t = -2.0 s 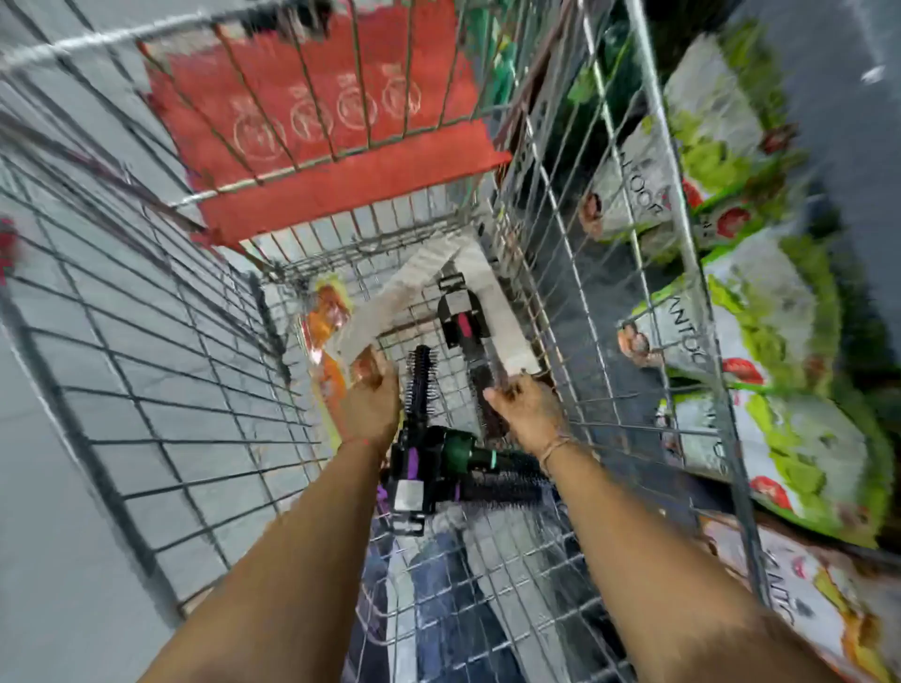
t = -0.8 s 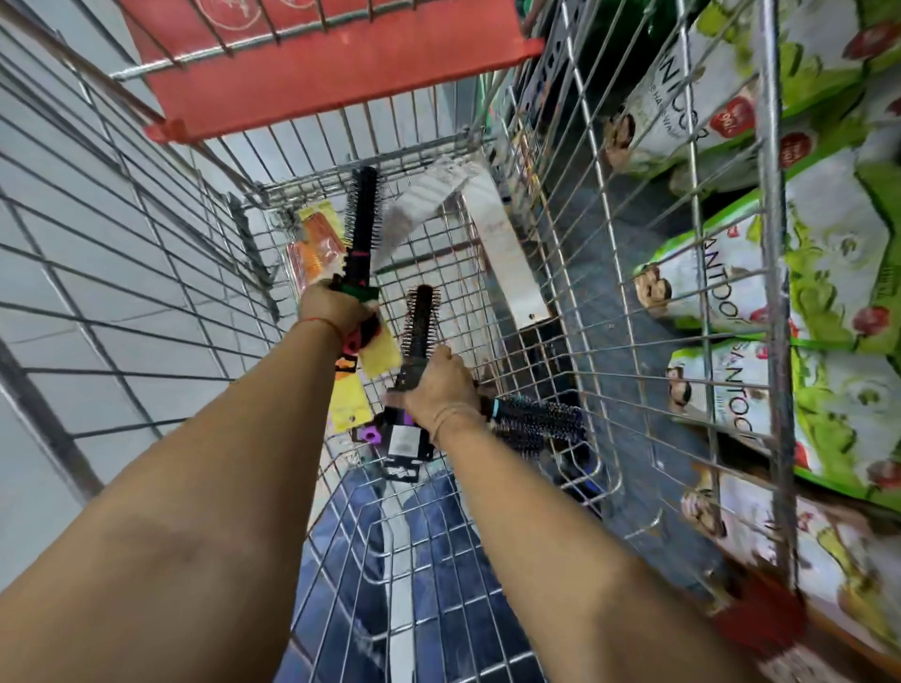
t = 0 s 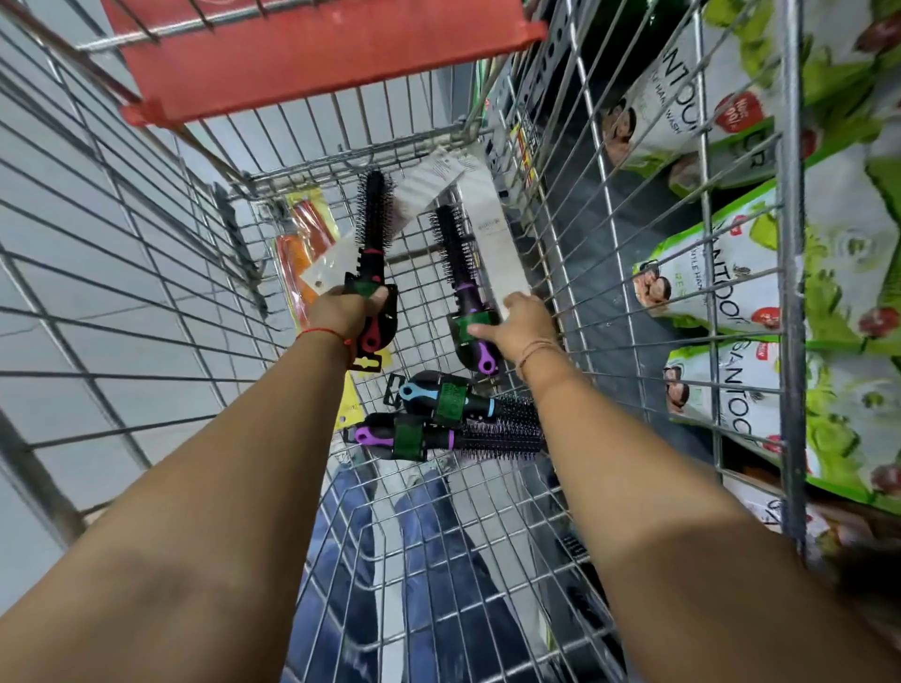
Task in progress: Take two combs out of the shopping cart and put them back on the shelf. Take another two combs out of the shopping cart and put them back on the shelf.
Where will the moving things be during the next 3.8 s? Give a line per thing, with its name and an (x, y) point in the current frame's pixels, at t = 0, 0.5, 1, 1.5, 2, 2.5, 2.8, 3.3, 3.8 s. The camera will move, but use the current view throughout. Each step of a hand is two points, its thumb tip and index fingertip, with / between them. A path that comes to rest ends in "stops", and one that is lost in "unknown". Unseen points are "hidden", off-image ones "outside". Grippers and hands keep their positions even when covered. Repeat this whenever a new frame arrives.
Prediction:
round hairbrush with pink handle: (372, 268) (403, 257) (509, 291) hidden hidden hidden hidden hidden hidden
round hairbrush with purple handle: (463, 292) (485, 279) (620, 365) hidden outside outside outside stops
left hand: (389, 294)/(373, 293) (406, 305)/(406, 296) (438, 343)/(444, 357) unknown
right hand: (470, 326)/(500, 310) (472, 340)/(486, 314) (527, 452)/(581, 407) unknown

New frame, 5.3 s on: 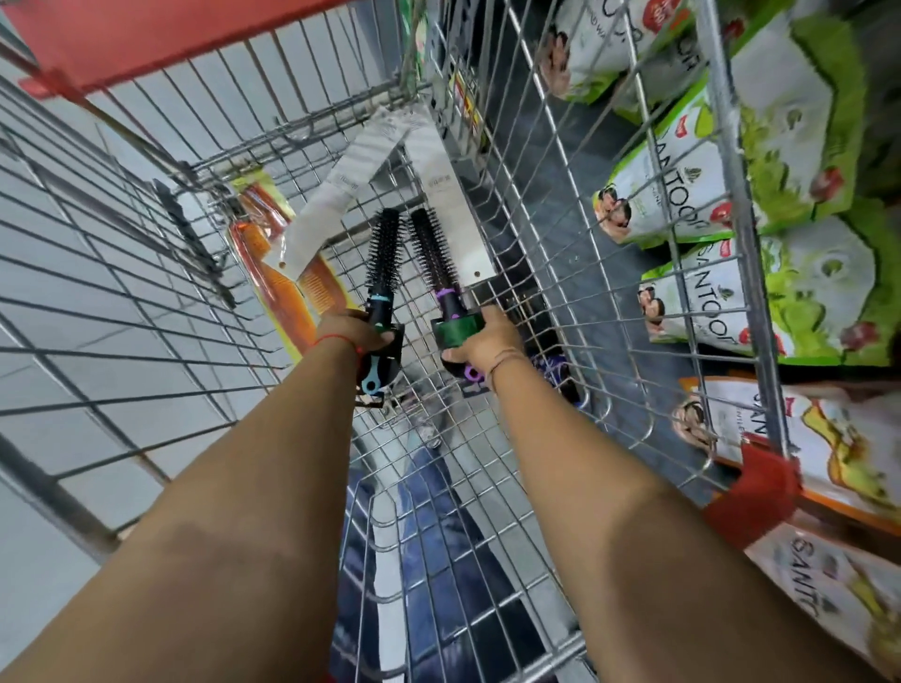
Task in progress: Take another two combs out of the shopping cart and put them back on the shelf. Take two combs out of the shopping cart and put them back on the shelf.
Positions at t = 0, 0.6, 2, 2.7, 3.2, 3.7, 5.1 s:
round hairbrush with light blue handle: (380, 303) (496, 249) hidden hidden hidden hidden hidden
round hairbrush with purple handle: (446, 296) (589, 298) outside outside stops
orange comb in yellow pack with white back: (335, 194) (335, 194) (335, 194) (335, 194) (335, 194) (335, 194) (899, 179)
left hand: (395, 334)/(371, 319) (457, 349)/(480, 313) outside unknown
right hand: (445, 354)/(466, 325) (507, 388)/(589, 335) outside unknown

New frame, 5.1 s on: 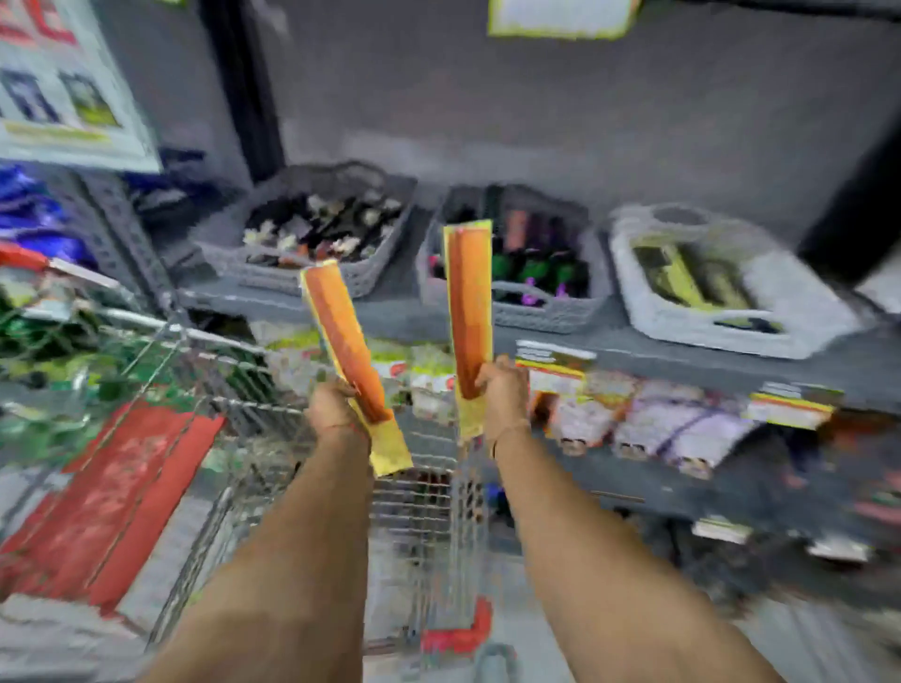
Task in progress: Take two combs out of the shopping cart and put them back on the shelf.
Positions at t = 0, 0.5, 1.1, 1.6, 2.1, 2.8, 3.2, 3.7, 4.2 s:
orange comb in yellow pack with white back: (355, 366) (509, 325) (668, 283) (681, 269) stops
orange comb in yellow pack with white back: (470, 327) (716, 253) (720, 294) (730, 277) stops
orange comb in yellow pack: (271, 654) (271, 654) (271, 654) (271, 654) (271, 654) (271, 654) (317, 557) (307, 548) (319, 435)
orange comb in yellow pack: (262, 608) (262, 608) (262, 608) (262, 608) (262, 608) (262, 608) (331, 508) (350, 508) (350, 373)
right hand: (471, 381)/(490, 377) (777, 257)/(777, 251) (774, 299)/(758, 300) (680, 156)/(678, 160) (283, 365)/(290, 381) (327, 504)/(342, 507) (326, 521)/(329, 498) (368, 520)/(361, 512) (355, 435)/(353, 416)

